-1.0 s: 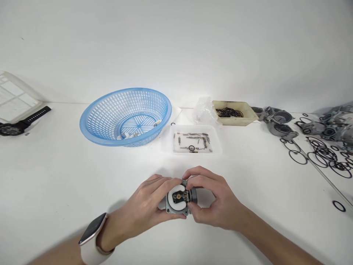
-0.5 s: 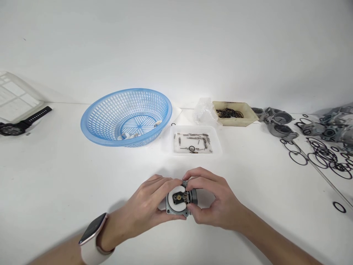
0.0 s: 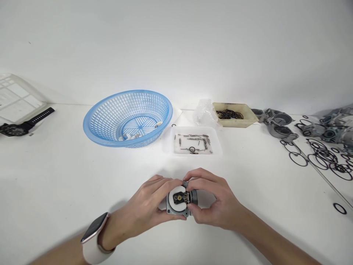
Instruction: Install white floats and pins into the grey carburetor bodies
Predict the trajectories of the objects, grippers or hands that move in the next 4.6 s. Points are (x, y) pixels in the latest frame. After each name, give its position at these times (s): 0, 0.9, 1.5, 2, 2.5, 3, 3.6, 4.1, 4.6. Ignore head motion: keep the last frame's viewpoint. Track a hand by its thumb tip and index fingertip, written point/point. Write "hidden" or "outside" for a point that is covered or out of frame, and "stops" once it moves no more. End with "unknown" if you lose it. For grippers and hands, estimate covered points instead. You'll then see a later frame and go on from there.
grey carburetor body with white float: (179, 199) (181, 195) (179, 194) (179, 197) (179, 197) (178, 197) (181, 196) (253, 210) outside
left hand: (187, 217)/(183, 184) (179, 218)/(183, 182) (173, 205)/(179, 183) (171, 205)/(180, 186) (170, 205)/(180, 184) (169, 212)/(183, 187) (167, 204)/(176, 184) (171, 198)/(171, 175) (174, 199)/(173, 176)
right hand: (192, 203)/(187, 195) (192, 219)/(182, 177) (183, 209)/(180, 190) (194, 203)/(189, 196) (194, 204)/(188, 199) (194, 203)/(193, 201) (175, 226)/(178, 190) (277, 229)/(238, 199) outside/(344, 204)

